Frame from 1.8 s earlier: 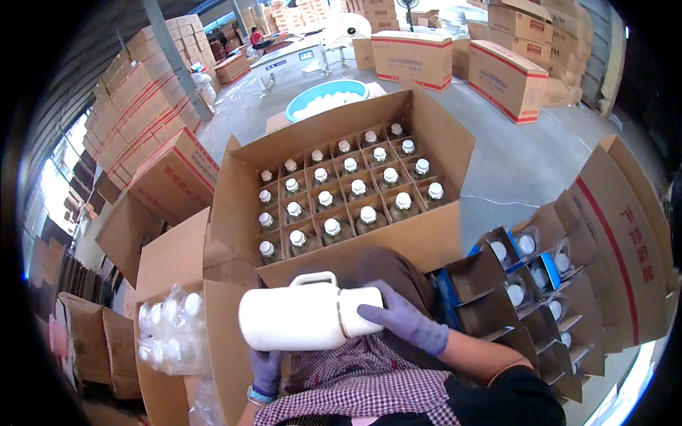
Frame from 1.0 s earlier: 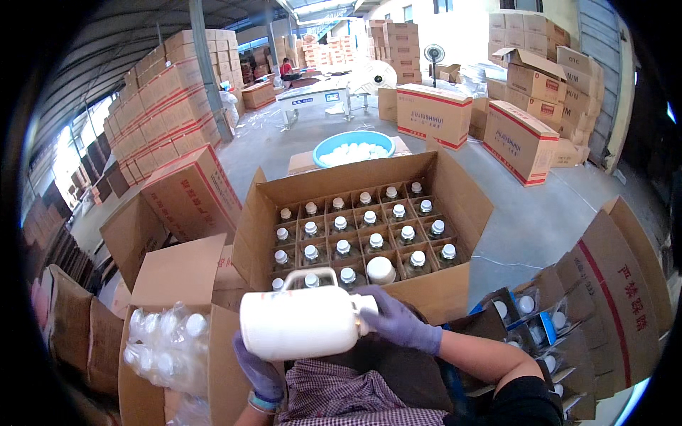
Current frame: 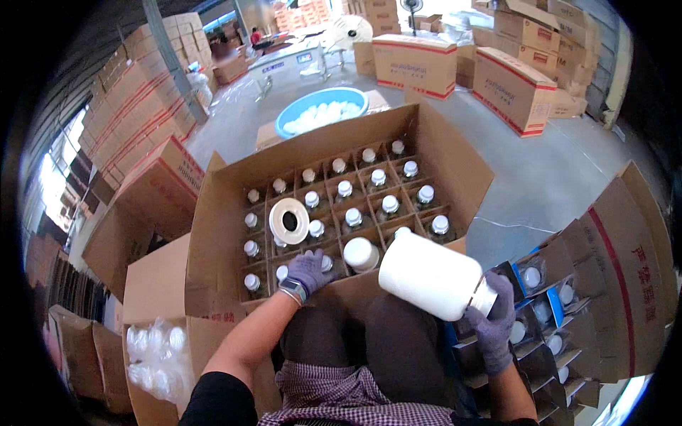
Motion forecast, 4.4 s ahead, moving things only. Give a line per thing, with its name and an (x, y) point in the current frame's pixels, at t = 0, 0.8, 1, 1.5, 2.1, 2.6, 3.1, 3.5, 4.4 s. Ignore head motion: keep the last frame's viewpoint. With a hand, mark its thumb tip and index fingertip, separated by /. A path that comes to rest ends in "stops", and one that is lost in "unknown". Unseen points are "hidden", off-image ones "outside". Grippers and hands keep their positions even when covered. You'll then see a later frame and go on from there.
white thermos shell with handle: (432, 276) (352, 386) (347, 380) (303, 349) (258, 406) (259, 344) (246, 330) (273, 344) (326, 358)
white thermos cup lid: (361, 255) (361, 255) (361, 255) (361, 255) (361, 255) (361, 255) (357, 251) (328, 349) (318, 412)
glass thermos liner with white stopper: (326, 265) (290, 408) (291, 409) (295, 412) (301, 417) (309, 327) (280, 311) (288, 321) (314, 350)
left hand: (333, 273)/(319, 255) (314, 406)/(277, 357) (295, 417)/(285, 394) (246, 345)/(266, 324) (262, 379)/(276, 348) (234, 379)/(238, 350) (219, 365)/(221, 339) (235, 361)/(246, 338) (336, 380)/(323, 352)
right hand: (467, 313)/(488, 282) (404, 355)/(395, 324) (371, 339)/(369, 325) (369, 376)/(378, 339) outside/(272, 425) (287, 348)/(297, 311) (360, 260)/(357, 233) (353, 353)/(326, 335) (374, 338)/(375, 305)

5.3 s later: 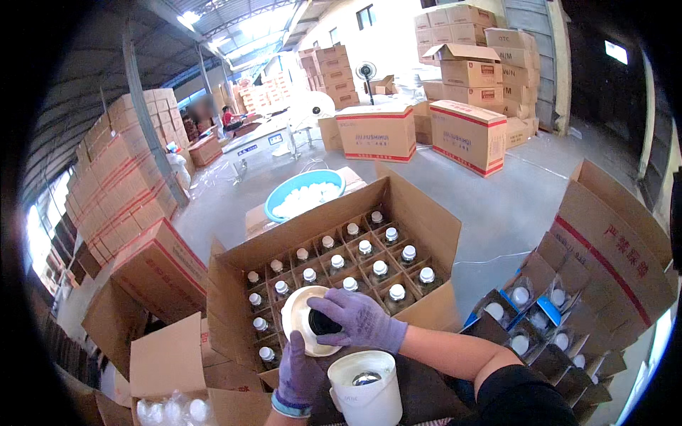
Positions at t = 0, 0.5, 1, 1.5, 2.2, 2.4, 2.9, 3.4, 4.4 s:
white thermos shell with handle: (367, 394) (367, 394) (367, 394) (375, 406) (367, 404) (372, 401) (373, 402) (364, 398) (393, 401)
white thermos base ring with black center: (314, 321) (326, 335) (335, 330) (366, 375) (350, 376) (350, 373) (354, 371) (343, 367) (387, 374)
glass thermos liner with white stopper: (367, 379) (367, 379) (367, 379) (377, 397) hidden hidden hidden hidden hidden
left hand: (289, 331)/(320, 316) (359, 363)/(326, 327) (343, 361)/(328, 331) (354, 399)/(359, 384) (342, 392)/(344, 385) (350, 384)/(348, 382) (319, 376)/(338, 381) (322, 360)/(319, 353) (376, 425)/(361, 403)
right hand: (322, 338)/(310, 302) (324, 340)/(314, 314) (362, 322)/(354, 316) (387, 383)/(373, 375) (365, 365)/(355, 373) (360, 358)/(351, 367) (371, 377)/(365, 370) (340, 364)/(327, 344) (362, 392)/(347, 374)

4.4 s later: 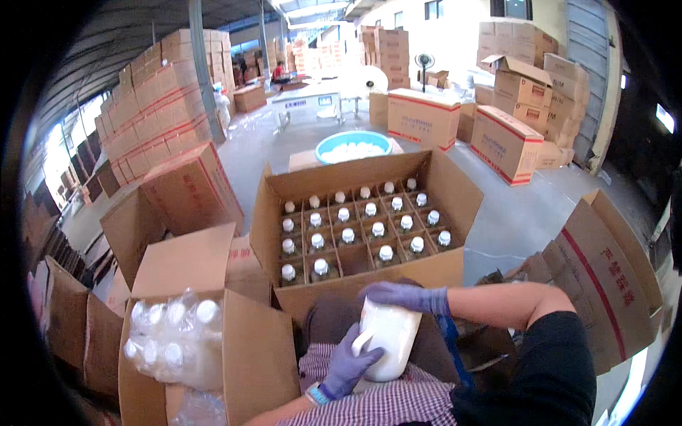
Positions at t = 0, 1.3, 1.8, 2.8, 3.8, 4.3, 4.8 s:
white thermos shell with handle: (387, 339) (364, 371) (361, 383) (381, 314) (366, 319) stops
white thermos base ring with black center: (392, 301) (382, 343) (382, 357) (373, 279) (357, 289) (359, 279) (359, 279)
clear plastic bag: (200, 409) (200, 409) (200, 409) (200, 409) (261, 235) (384, 179) (341, 213)
left hand: (373, 348)/(361, 329) (358, 378)/(351, 340) (346, 375)/(348, 343) (280, 351)/(267, 325) (212, 121)/(238, 124) (337, 173)/(348, 178) (302, 225)/(308, 219)
right hand: (371, 307)/(358, 295) (395, 376)/(354, 334) (399, 356)/(389, 340) (386, 275)/(380, 269) (326, 291)/(313, 204) (370, 205)/(377, 179) (378, 230)/(372, 228)

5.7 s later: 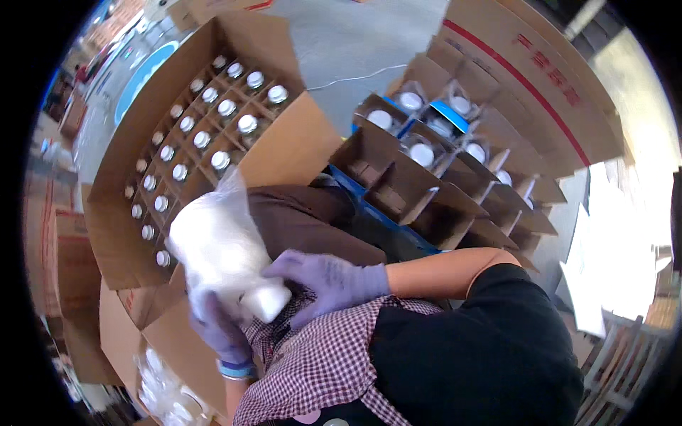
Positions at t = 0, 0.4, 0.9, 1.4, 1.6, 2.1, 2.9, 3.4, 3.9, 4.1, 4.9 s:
white thermos shell with handle: (222, 253) (326, 214) (490, 202) (481, 173) (179, 403) (204, 386) outside (230, 308) (154, 315) (169, 307) (202, 235)
white thermos cup lid: (269, 300) (402, 231) (523, 227) hidden hidden hidden hidden hidden hidden hidden hidden
clear plastic bag: (221, 243) (337, 235) (474, 195) (479, 173) hidden hidden hidden hidden hidden hidden hidden
white thermos cup lid: hidden hidden hidden hidden (163, 410) (188, 403) (204, 410) (306, 263) (219, 155) (224, 167) (224, 167)
white thermos base ring with black center: hidden hidden hidden hidden hidden hidden hidden (198, 331) (149, 358) (158, 349) (195, 280)
left hand: (211, 292)/(205, 274) (392, 289)/(399, 240) (303, 280)/(309, 249) (207, 314)/(208, 297) (181, 338)/(186, 323) (208, 394)/(191, 407) (197, 400)/(178, 387) (239, 341)/(209, 324) (161, 373)/(153, 354) (175, 371)/(163, 353) (196, 304)/(199, 278)
right hand: (300, 322)/(270, 277) (385, 261)/(407, 204) (516, 236)/(532, 209) (496, 173)/(508, 140) (480, 148)/(485, 121) (414, 119)/(411, 93) (241, 378)/(162, 360) (297, 261)/(286, 253) (206, 174)/(202, 151) (186, 217)/(192, 224) (275, 178)/(273, 168)

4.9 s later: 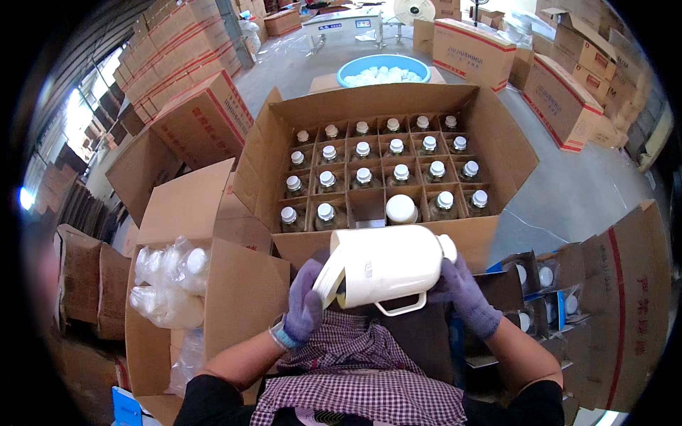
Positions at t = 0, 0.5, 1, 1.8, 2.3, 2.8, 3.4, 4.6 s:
white thermos shell with handle: (386, 265) (454, 258) (453, 268) (386, 302) (331, 309) (287, 340) (284, 330) (330, 295)
white thermos cup lid: (402, 210) (402, 210) (402, 210) (402, 210) (402, 210) (402, 210) (402, 210) (396, 325)
white thermos base ring with black center: (329, 276) (312, 171) stops
glass thermos liner with white stopper: (327, 216) (327, 216) (311, 208) (326, 326) (406, 316) (346, 349) (313, 346) hidden
left hand: (317, 295)/(326, 273) (335, 203)/(316, 185) (318, 226)/(304, 191) (347, 339)/(336, 317) (341, 311)/(335, 259) (290, 339)/(297, 290) (237, 304)/(274, 291) (282, 347)/(271, 335)
right hand: (442, 262)/(439, 249) (510, 276)/(503, 265) (522, 274)/(516, 257) (424, 270)/(422, 265) (375, 357)/(395, 288) (312, 409)/(322, 350) (305, 389)/(275, 361) (392, 278)/(385, 273)

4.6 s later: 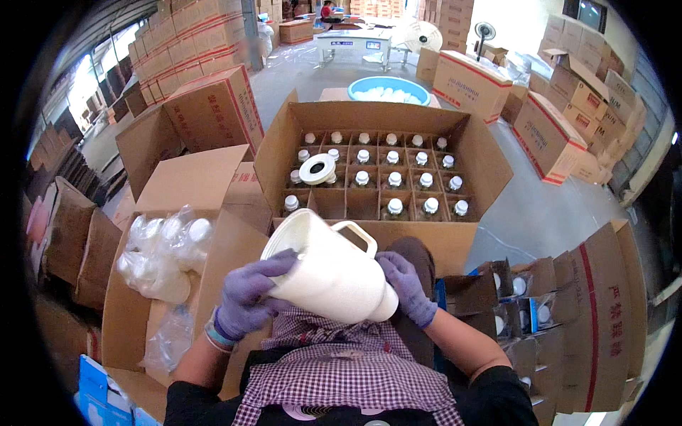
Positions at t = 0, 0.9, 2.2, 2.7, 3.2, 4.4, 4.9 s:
white thermos shell with handle: (325, 271) (349, 284) stops
white thermos cup lid: (383, 304) hidden (358, 316) (358, 316) (358, 316) (351, 317) hidden
white thermos base ring with black center: (317, 168) (313, 166) (341, 206) (327, 203) (350, 234) (360, 221) (359, 228)
left hand: (289, 295)/(278, 285) (327, 174)/(319, 161) (364, 244)/(361, 210) (339, 229)/(336, 188) (341, 256)/(349, 226) (348, 229)/(355, 227) (348, 227)/(355, 227)
right hand: (382, 259)/(376, 256) (384, 241)/(383, 219) (344, 213)/(345, 183) (336, 206)/(336, 182) (388, 219)/(382, 205) (377, 232)/(371, 228) (374, 230)/(368, 228)

